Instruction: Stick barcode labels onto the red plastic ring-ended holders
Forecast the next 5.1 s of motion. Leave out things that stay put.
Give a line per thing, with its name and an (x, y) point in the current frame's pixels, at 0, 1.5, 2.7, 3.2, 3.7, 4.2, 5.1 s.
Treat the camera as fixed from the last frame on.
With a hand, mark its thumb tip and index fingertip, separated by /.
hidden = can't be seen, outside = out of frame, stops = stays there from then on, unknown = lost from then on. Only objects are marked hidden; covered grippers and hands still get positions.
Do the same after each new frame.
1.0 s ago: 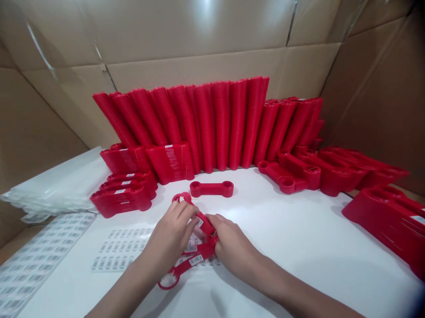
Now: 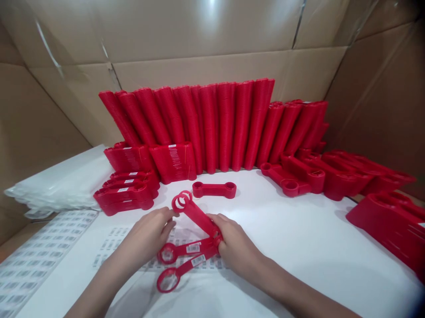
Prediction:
bunch of red ring-ended holders: (196, 242) (201, 242) (197, 236) (196, 244) (199, 232) (200, 232) (196, 240)
left hand: (174, 223)/(177, 226) (200, 216)/(194, 221) (171, 218)/(176, 217) (166, 232)/(172, 231) (193, 210)/(191, 216) (201, 210)/(201, 214) (187, 203)/(186, 205)
right hand: (222, 239)/(204, 229) (221, 242)/(204, 229) (227, 238)/(208, 226) (224, 242)/(206, 233) (225, 232)/(209, 223) (227, 234)/(208, 217) (223, 241)/(203, 229)

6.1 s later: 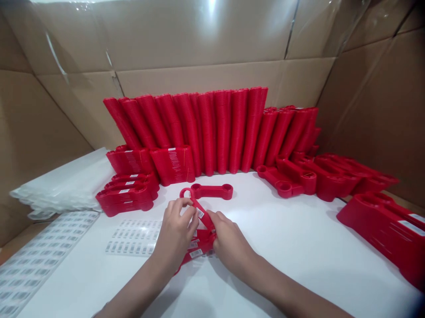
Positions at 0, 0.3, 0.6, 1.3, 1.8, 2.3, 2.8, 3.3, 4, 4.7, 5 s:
bunch of red ring-ended holders: (200, 234) (201, 232) (200, 237) (208, 221) (207, 224) (207, 224) (207, 225) (207, 226) (201, 225) (200, 224) (196, 231)
white barcode label: (200, 214) (201, 210) (199, 215) (207, 204) (206, 207) (205, 206) (206, 206) (206, 207) (204, 210) (203, 222) (198, 228)
left hand: (196, 214)/(198, 217) (197, 211)/(196, 207) (195, 211)/(197, 213) (203, 201)/(206, 205) (204, 207)/(207, 209) (203, 204)/(204, 209) (205, 205)/(205, 208) (206, 207)/(201, 208) (183, 194)/(184, 189) (173, 216)/(181, 203) (167, 217)/(171, 217)
right hand: (218, 237)/(203, 217) (221, 234)/(205, 214) (218, 237)/(203, 214) (224, 226)/(208, 209) (223, 227)/(207, 211) (221, 224)/(206, 211) (221, 227)/(206, 212) (222, 230)/(204, 211) (223, 225)/(205, 205) (226, 224)/(206, 202) (221, 232)/(204, 219)

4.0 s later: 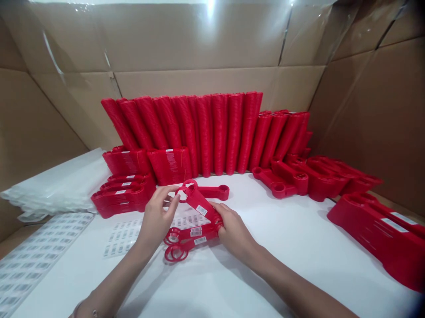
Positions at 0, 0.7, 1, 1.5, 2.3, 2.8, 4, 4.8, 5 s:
bunch of red ring-ended holders: (199, 224) (198, 224) (194, 231) (197, 231) (199, 233) (193, 236) stops
small barcode label sheet: (161, 231) (161, 231) (162, 233) (168, 222) (168, 222) (168, 222) (174, 221) stops
white barcode label: (201, 210) (200, 222) (196, 228) (195, 228) hidden hidden hidden hidden hidden
white barcode label: hidden hidden (164, 213) (197, 215) (199, 212) (196, 215) (196, 231) (192, 233) (192, 235)
white barcode label: hidden hidden hidden hidden hidden hidden (160, 208) (197, 214) (198, 215)
left hand: (181, 195)/(182, 189) (171, 216)/(178, 204) (164, 217)/(168, 217) (195, 211)/(196, 216) (199, 211)/(200, 205) (174, 196)/(178, 193) (164, 212)/(165, 211) (195, 210)/(195, 215) (197, 210)/(195, 215)
right hand: (220, 225)/(202, 205) (222, 224)/(203, 203) (218, 232)/(201, 219) (217, 230)/(200, 215) (219, 235)/(199, 215) (216, 234)/(195, 212) (219, 231)/(200, 216) (217, 233)/(199, 217) (217, 235)/(197, 215)

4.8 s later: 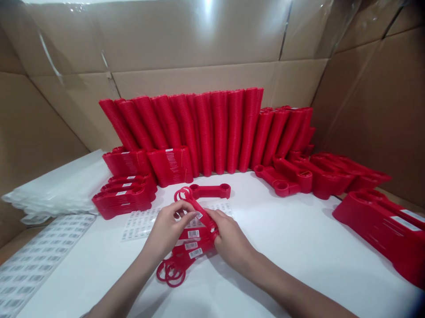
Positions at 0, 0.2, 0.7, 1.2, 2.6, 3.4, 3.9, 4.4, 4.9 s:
white barcode label: hidden hidden hidden hidden (160, 211) (199, 216) (199, 216) (198, 213) (198, 217)
left hand: (196, 211)/(196, 216) (197, 211)/(196, 215) (197, 213)/(195, 217) (190, 205)/(187, 197) (166, 212)/(165, 214) (199, 211)/(199, 216) (196, 207)/(189, 212) (179, 198)/(175, 195) (173, 212)/(180, 210)
right hand: (218, 234)/(200, 218) (218, 236)/(197, 216) (218, 238)/(197, 214) (217, 238)/(197, 213) (221, 230)/(200, 209) (218, 234)/(200, 216) (220, 239)/(198, 213) (216, 236)/(195, 212) (222, 226)/(202, 201)

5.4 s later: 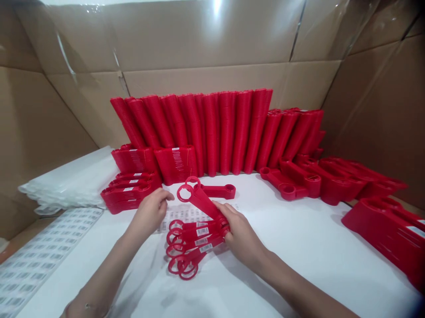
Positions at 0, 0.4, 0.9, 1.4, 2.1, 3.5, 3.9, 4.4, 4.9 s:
bunch of red ring-ended holders: (199, 231) (198, 238) (200, 232) (200, 237) (197, 242) (199, 235) (200, 231) (203, 231) (202, 235)
small barcode label sheet: (188, 218) (189, 219) (207, 226) stops
white barcode label: hidden (165, 206) (185, 211) (204, 215) (201, 214) (202, 225) (203, 222) (202, 223) hidden
white barcode label: hidden hidden hidden hidden hidden hidden (178, 201) (203, 212) (202, 212)
left hand: (166, 203)/(174, 202) (167, 209)/(171, 207) (187, 208)/(185, 214) (202, 211)/(201, 217) (192, 200)/(187, 192) (178, 209)/(181, 211) (181, 202)/(180, 206) (200, 210)/(204, 211) (202, 211)/(201, 213)
right hand: (225, 228)/(206, 201) (223, 233)/(203, 208) (223, 230)/(206, 210) (223, 235)/(205, 217) (221, 237)/(200, 214) (224, 229)/(206, 208) (224, 229)/(207, 207) (223, 229)/(207, 212) (224, 235)/(203, 208)

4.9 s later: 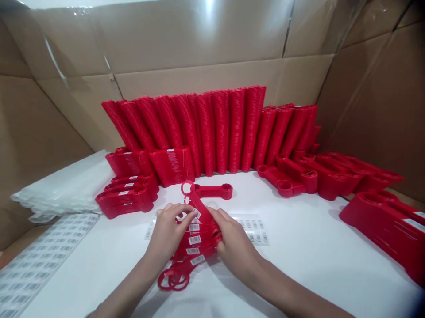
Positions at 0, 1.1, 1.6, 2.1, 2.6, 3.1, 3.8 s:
bunch of red ring-ended holders: (197, 238) (191, 246) (192, 245) (192, 248) (189, 249) (196, 234) (190, 245)
small barcode label sheet: (207, 229) (213, 232) (220, 238) (220, 238) (220, 238) (220, 238) (218, 234)
white barcode label: hidden (168, 211) (197, 217) (197, 216) (194, 213) (198, 213) hidden
left hand: (196, 212)/(196, 215) (174, 213)/(174, 214) (197, 211)/(196, 217) (197, 211)/(195, 217) (183, 200)/(177, 191) (176, 204)/(181, 190) (173, 210)/(179, 209)
right hand: (219, 236)/(198, 209) (217, 236)/(198, 221) (217, 238)/(198, 223) (217, 241)/(196, 221) (215, 242)/(193, 218) (223, 230)/(202, 207) (218, 234)/(196, 219)

